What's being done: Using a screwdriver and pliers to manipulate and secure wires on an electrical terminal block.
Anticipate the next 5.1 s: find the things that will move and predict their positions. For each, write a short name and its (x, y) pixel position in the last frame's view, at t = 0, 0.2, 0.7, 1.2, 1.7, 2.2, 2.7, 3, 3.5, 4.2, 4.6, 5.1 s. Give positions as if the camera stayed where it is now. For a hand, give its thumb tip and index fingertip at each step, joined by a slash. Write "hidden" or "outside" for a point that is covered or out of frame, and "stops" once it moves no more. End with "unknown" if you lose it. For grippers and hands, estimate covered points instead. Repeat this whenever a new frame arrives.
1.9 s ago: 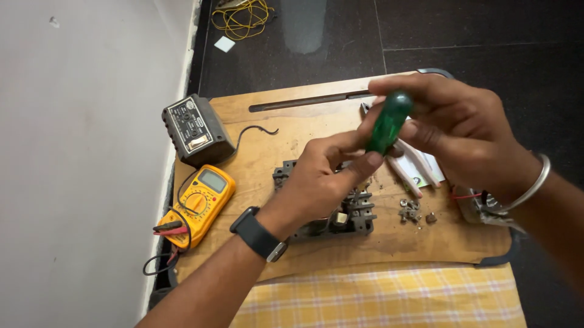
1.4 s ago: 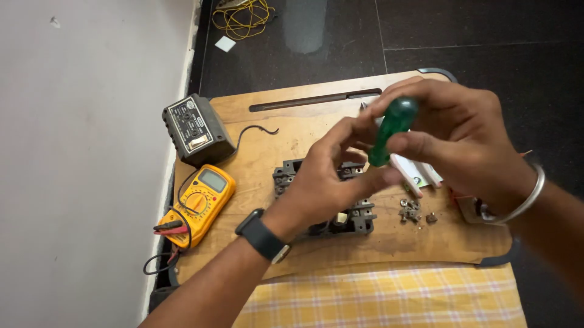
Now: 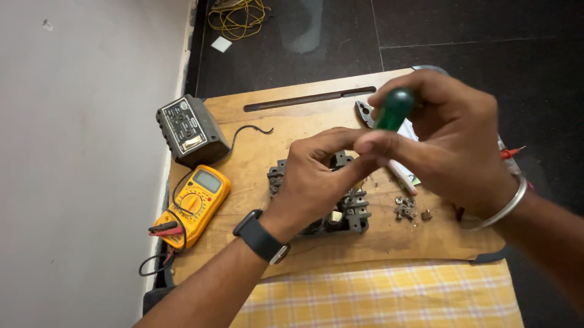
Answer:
green-handled screwdriver: (389, 123) (380, 135) (380, 130) (359, 136) (316, 107) (319, 111) (351, 122) (350, 122) (376, 125) (379, 133) (379, 142) (379, 144)
left hand: (379, 164)/(381, 142) (391, 171)/(379, 134) (385, 170)/(363, 148) (377, 166)/(366, 138) (337, 128)/(322, 111) (342, 133)/(326, 111) (368, 147)/(357, 121) (365, 147)/(355, 121) (368, 165)/(381, 138) (386, 172)/(365, 143) (378, 176)/(385, 149) (378, 178)/(385, 147)
right hand: (366, 139)/(371, 104) (376, 141)/(357, 84) (381, 135)/(380, 100) (380, 149)/(376, 143) (351, 204)/(349, 198) (356, 177)/(352, 173) (367, 127)/(359, 95) (366, 128)/(358, 97) (370, 139)/(375, 105) (364, 163)/(358, 118) (374, 165)/(350, 94) (379, 149)/(359, 86)

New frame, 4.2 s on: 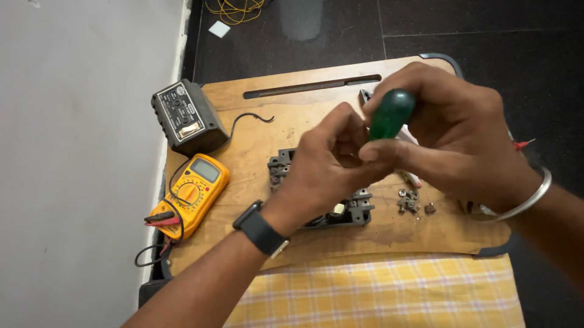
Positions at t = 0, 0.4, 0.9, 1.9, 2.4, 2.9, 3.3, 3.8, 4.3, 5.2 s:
green-handled screwdriver: (385, 126) (386, 134) (386, 136) (382, 135) (384, 133) (366, 155) (360, 160) (361, 161) (358, 169) (358, 168)
left hand: (391, 166)/(370, 137) (384, 170)/(391, 143) (384, 172)/(391, 141) (388, 174)/(387, 134) (382, 177)/(387, 150) (362, 187)/(369, 167) (360, 191)/(366, 170) (361, 195)/(366, 172) (357, 200)/(359, 174) (348, 191)/(360, 171)
right hand: (370, 157)/(366, 110) (382, 158)/(359, 83) (387, 142)/(369, 75) (379, 152)/(366, 102) (377, 146)/(367, 102) (360, 170)/(352, 126) (352, 179)/(341, 138) (350, 180)/(341, 140) (350, 191)/(337, 157) (345, 191)/(334, 152)

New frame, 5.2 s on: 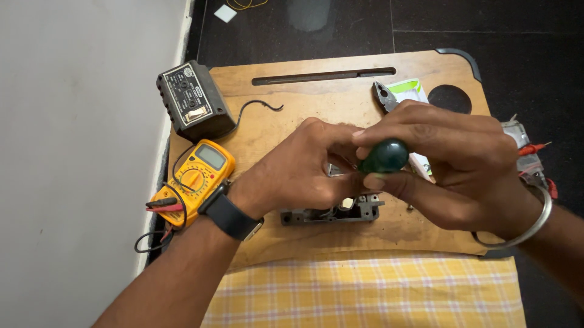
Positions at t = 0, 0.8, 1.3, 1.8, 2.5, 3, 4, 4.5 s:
green-handled screwdriver: (380, 160) (373, 153) (359, 146) (417, 105) (470, 107) (517, 95) (518, 100) (500, 94)
dark grey terminal block housing: (329, 186) (329, 186) (329, 186) (329, 186) (340, 168) (333, 129) (337, 140) (369, 195)
left hand: (365, 184)/(379, 164) (366, 180)/(376, 157) (360, 180)/(376, 156) (339, 119)/(337, 110) (327, 216)/(319, 138) (363, 182)/(290, 126) (357, 191)/(300, 137) (351, 224)/(334, 193)
right hand: (369, 184)/(359, 142) (362, 175)/(357, 139) (348, 167)/(341, 136) (440, 74)/(432, 57) (513, 78)/(514, 68) outside/(573, 87) outside/(555, 87) outside/(534, 71)

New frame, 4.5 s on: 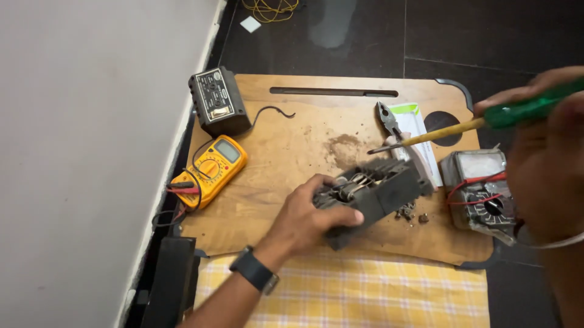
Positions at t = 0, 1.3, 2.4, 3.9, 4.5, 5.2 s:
green-handled screwdriver: (488, 119) (452, 131) (457, 117) (483, 186) (505, 117) (438, 134)
dark grey terminal block housing: (372, 196) (355, 206) (336, 148) (298, 162) (355, 172) (349, 167)
left hand: (354, 217)/(341, 192) (346, 206)/(372, 181) (288, 188)/(328, 125) (296, 204)/(284, 149) (333, 214)/(346, 153) (393, 157)/(389, 141)
right hand: (571, 109)/(517, 105) (457, 101)/(481, 90) (442, 122)/(447, 112) (430, 210)/(410, 202) (472, 94)/(473, 109) (459, 102)/(454, 121)

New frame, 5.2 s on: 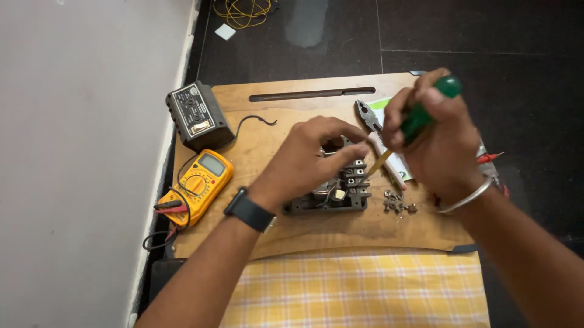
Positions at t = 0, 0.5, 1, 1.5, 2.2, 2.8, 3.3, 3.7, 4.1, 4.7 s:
green-handled screwdriver: (411, 128) (390, 143) (399, 144) (373, 166) (363, 157) (363, 156) (363, 157) (379, 132) (367, 149) (365, 150)
dark grey terminal block housing: (328, 180) (328, 180) (328, 180) (325, 200) (321, 160) (322, 162) (320, 162) (320, 156) stops
left hand: (368, 156)/(363, 139) (375, 175)/(373, 164) (381, 168)/(387, 156) (371, 197)/(368, 152) (324, 205)/(344, 132) (325, 204)/(343, 131) stops
right hand: (427, 93)/(424, 112) (398, 125)/(402, 123) (444, 84)/(413, 135) (401, 101)/(402, 142) (405, 86)/(401, 138) (395, 104)/(420, 139) (399, 111)/(429, 136) (393, 84)/(382, 114) (426, 74)/(412, 122) (405, 99)/(424, 143)

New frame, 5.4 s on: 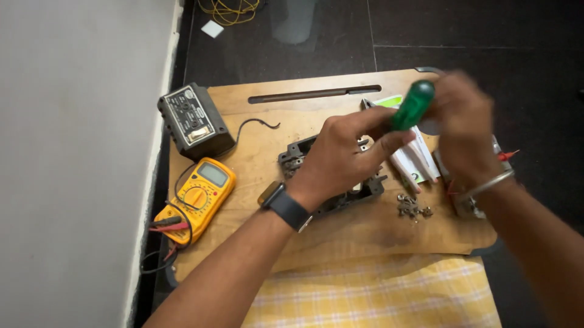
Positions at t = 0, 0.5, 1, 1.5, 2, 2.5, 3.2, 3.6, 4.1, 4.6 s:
green-handled screwdriver: (404, 118) (399, 113) (405, 121) (412, 117) (415, 117) (412, 119) (415, 122) (416, 141) (407, 159) (471, 114)
dark grey terminal block housing: (331, 171) (331, 171) (331, 171) (331, 171) (331, 171) (331, 171) (331, 171) (341, 163) stops
pliers with pale pink handles: (399, 150) (426, 125) (513, 120) (517, 114) (547, 94) (515, 97) (418, 136) stops
left hand: (412, 146)/(407, 125) (407, 136)/(405, 118) (414, 141)/(407, 129) (422, 138)/(413, 128) (424, 138)/(415, 128) (420, 139)/(410, 130) (418, 148)/(412, 126) (360, 210)/(342, 124) (345, 208)/(345, 133) (344, 206)/(345, 133)
right hand: (430, 105)/(406, 108) (421, 131)/(416, 130) (529, 184)/(515, 115) (524, 184)/(525, 102) (541, 186)/(542, 99) (507, 162)/(504, 107) (431, 94)/(416, 101) (458, 73)/(436, 122) (438, 102)/(459, 142) (518, 44)/(516, 97)

